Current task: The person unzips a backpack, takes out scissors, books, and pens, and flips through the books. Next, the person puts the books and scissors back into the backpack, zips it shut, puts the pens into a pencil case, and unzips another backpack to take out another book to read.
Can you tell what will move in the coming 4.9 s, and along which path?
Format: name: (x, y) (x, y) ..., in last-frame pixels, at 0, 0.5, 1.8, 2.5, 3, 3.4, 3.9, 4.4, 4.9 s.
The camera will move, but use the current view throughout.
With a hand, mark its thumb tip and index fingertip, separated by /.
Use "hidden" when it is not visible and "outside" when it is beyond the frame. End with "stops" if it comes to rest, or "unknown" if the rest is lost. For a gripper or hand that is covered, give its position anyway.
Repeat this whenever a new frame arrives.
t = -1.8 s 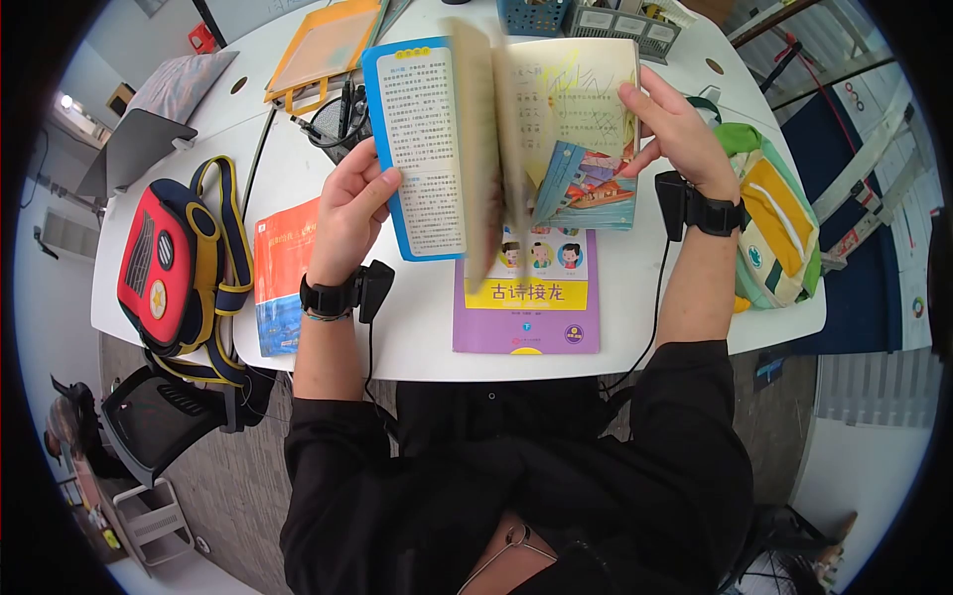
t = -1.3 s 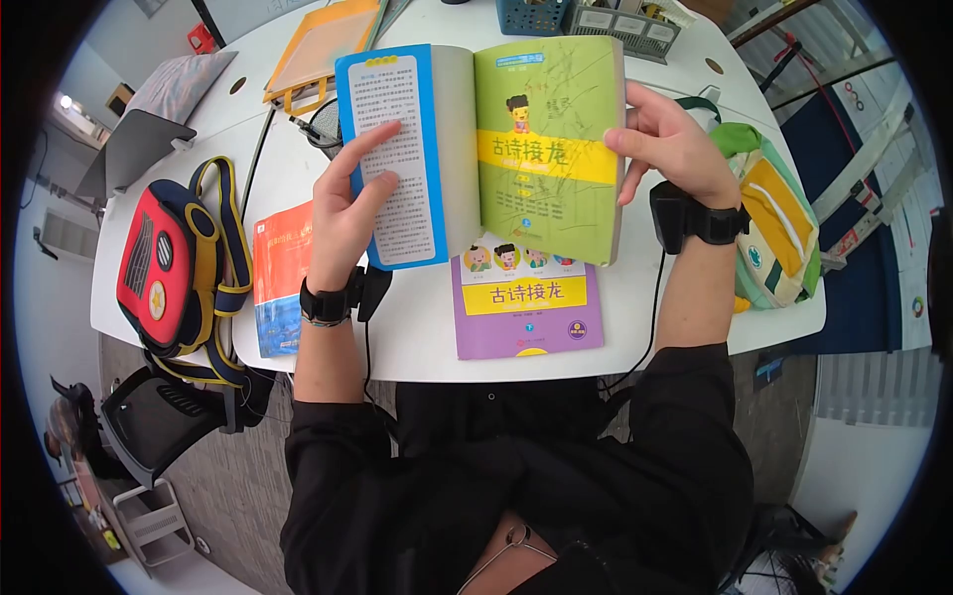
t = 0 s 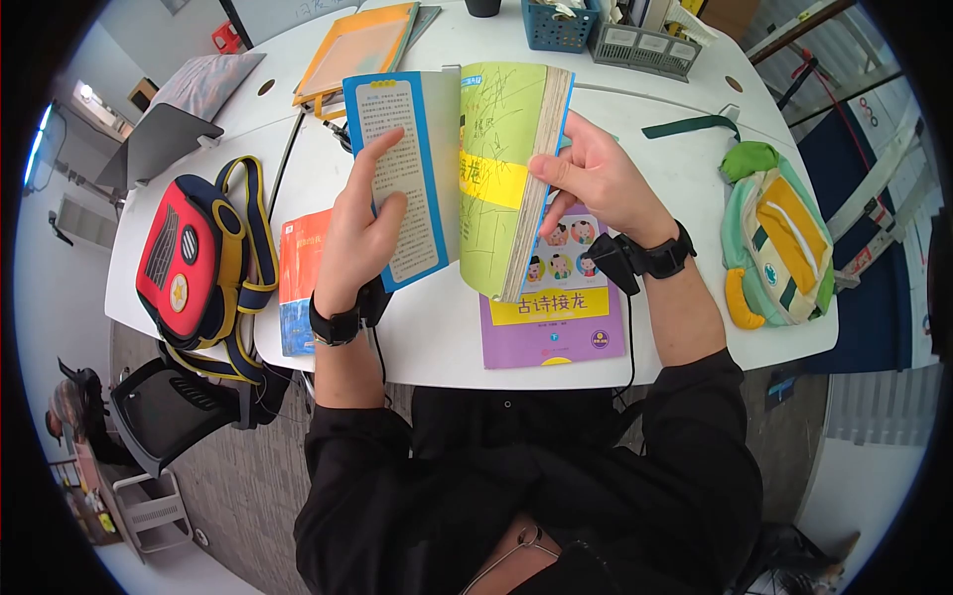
blue illustrated poetry book: (460, 176) (461, 177) (509, 203) (483, 188) (453, 208) (443, 213) (430, 216) (430, 219) (462, 197)
left hand: (394, 201)/(403, 136) (401, 204)/(416, 141) (529, 261)/(484, 178) (490, 226)/(455, 154) (456, 236)/(425, 169) (475, 264)/(398, 166) (447, 257)/(378, 173) (438, 253)/(375, 173) (368, 211)/(351, 174)
right hand: (532, 155)/(519, 126) (533, 164)/(519, 129) (544, 200)/(527, 156) (520, 167)/(505, 132) (499, 187)/(485, 151) (486, 195)/(472, 160) (474, 206)/(463, 168) (475, 209)/(461, 169) (559, 176)/(537, 134)

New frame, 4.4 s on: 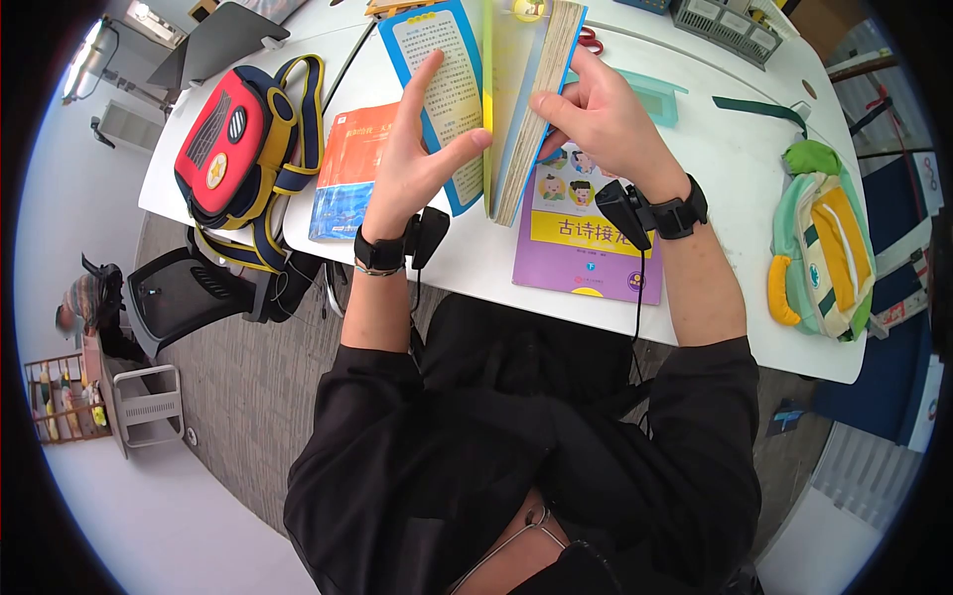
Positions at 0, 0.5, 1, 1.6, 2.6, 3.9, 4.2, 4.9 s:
blue illustrated poetry book: (488, 104) (525, 92) (566, 78) (539, 80) (534, 78) (526, 81) stops
left hand: (490, 138)/(441, 57) (426, 92)/(416, 59) (437, 66)/outside (424, 78)/(427, 30) (424, 79)/(425, 35) (425, 80)/(428, 37) (426, 78)/(428, 37) (408, 47)/(420, 34)
right hand: (536, 99)/(528, 64) (626, 86)/(609, 48) (685, 88)/(669, 43) (632, 77)/(619, 38) (629, 75)/(617, 38) (612, 75)/(599, 38) stops

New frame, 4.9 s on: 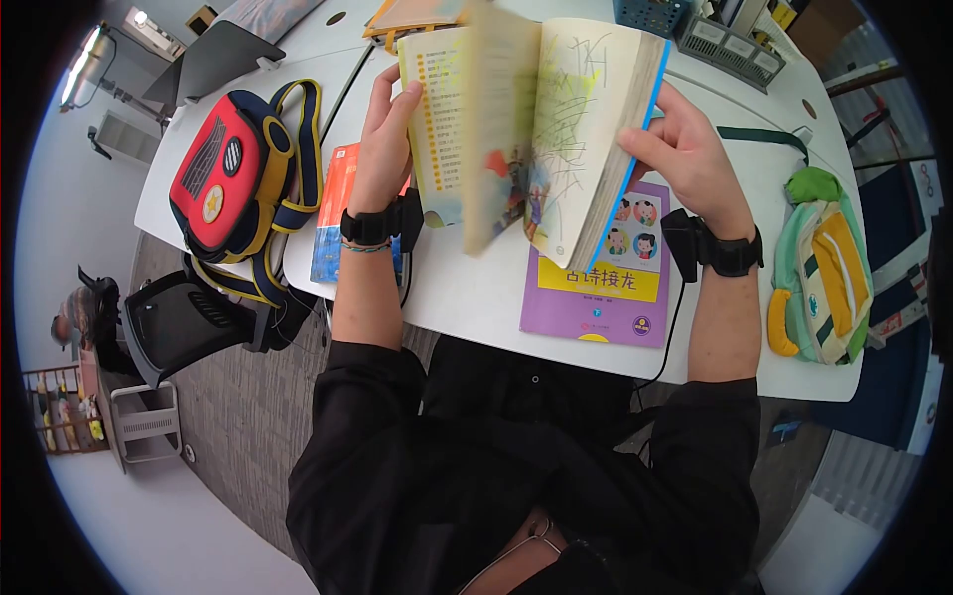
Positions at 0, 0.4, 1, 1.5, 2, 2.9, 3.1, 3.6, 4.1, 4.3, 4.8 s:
blue illustrated poetry book: (535, 128) (545, 128) (544, 128) (526, 130) (542, 128) (543, 128) (539, 127) (561, 131) (583, 129) stops
left hand: (414, 86)/(425, 69) (402, 80)/(423, 63) (417, 91)/(415, 64) (422, 97)/(404, 53) (407, 86)/(430, 74) (411, 89)/(430, 75) (412, 89)/(429, 77) (418, 89)/(431, 77) (436, 97)/(446, 84) (437, 95)/(434, 67) (450, 106)/(448, 70)
right hand: (626, 133)/(610, 88) (648, 126)/(635, 87) (647, 127)/(634, 88) (614, 131)/(601, 89) (645, 125)/(633, 87) (642, 128)/(630, 89) (635, 128)/(623, 86) (688, 134)/(672, 87) (718, 140)/(709, 106) (720, 139)/(711, 104) (716, 138)/(703, 95)

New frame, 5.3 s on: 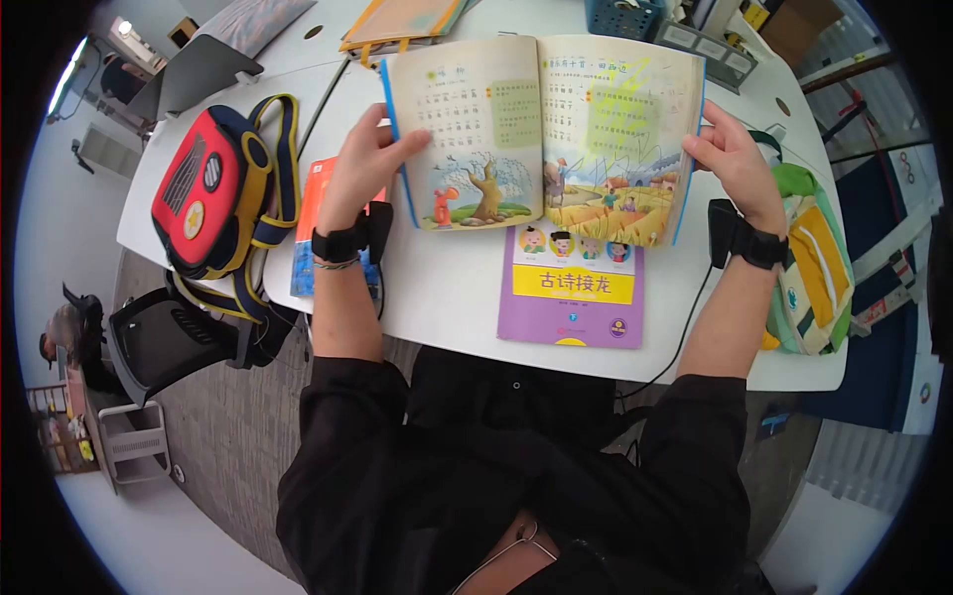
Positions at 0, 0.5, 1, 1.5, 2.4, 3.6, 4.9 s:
left hand: (424, 133)/(410, 114) (437, 134)/(439, 119) (438, 132)/(438, 116) stops

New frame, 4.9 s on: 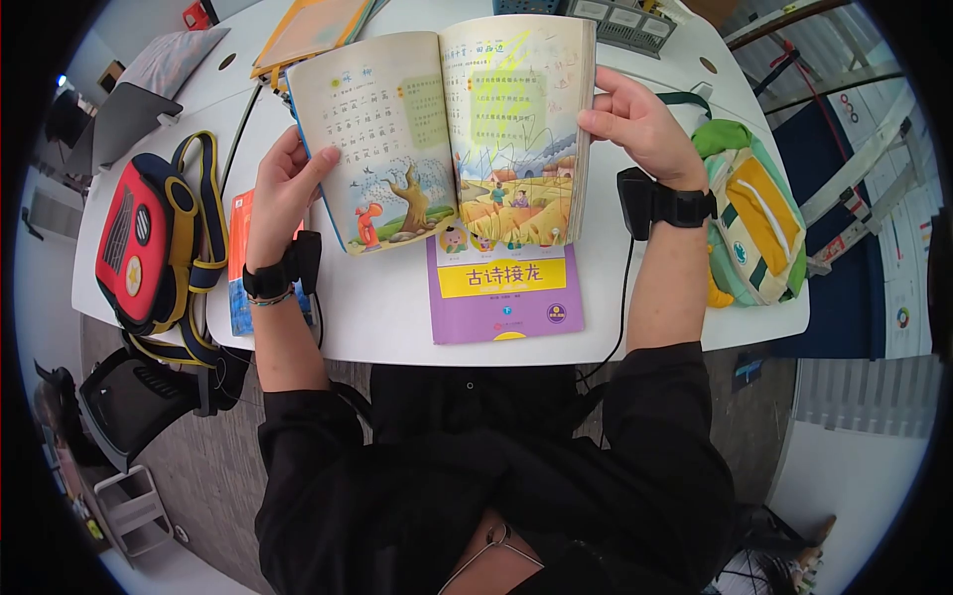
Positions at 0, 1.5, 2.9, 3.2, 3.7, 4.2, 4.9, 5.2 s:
blue illustrated poetry book: (448, 131) (425, 136) (434, 135) (433, 135) (434, 137) (438, 135) (426, 139) (426, 137)
left hand: (334, 146)/(334, 136) (296, 134)/(313, 134) (308, 136)/(294, 110) (308, 143)/(283, 102) (307, 143)/(285, 100) (306, 143)/(289, 101) (281, 135)/(289, 111) (283, 132)/(292, 146)
right hand: (581, 117)/(559, 74) (560, 112)/(540, 71) (586, 103)/(567, 73) (588, 106)/(567, 72) (590, 118)/(562, 77) (592, 121)/(562, 80) (554, 118)/(530, 71) (572, 115)/(545, 76)

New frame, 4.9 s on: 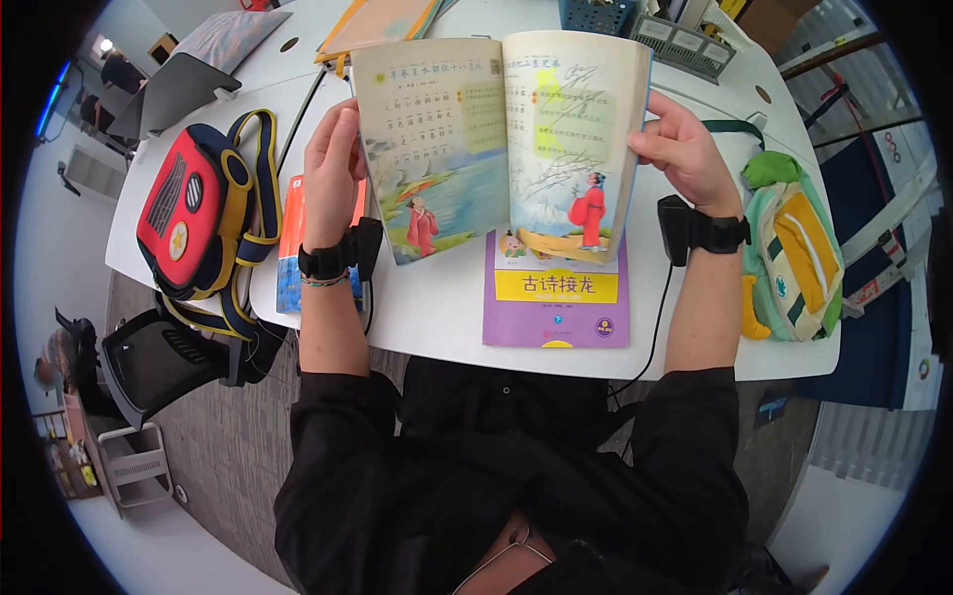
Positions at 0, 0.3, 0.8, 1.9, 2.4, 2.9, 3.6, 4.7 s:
left hand: (357, 120)/(366, 98) (360, 117)/(369, 132) (371, 119)/(375, 136) (371, 119)/(372, 134) (369, 121)/(352, 99) (371, 123)/(346, 86) (369, 123)/(348, 88) (371, 121)/(357, 97)
right hand: (631, 138)/(608, 90) (647, 137)/(622, 96) (650, 139)/(626, 95) (647, 138)/(624, 97) (652, 137)/(630, 97) (665, 137)/(647, 99) stops

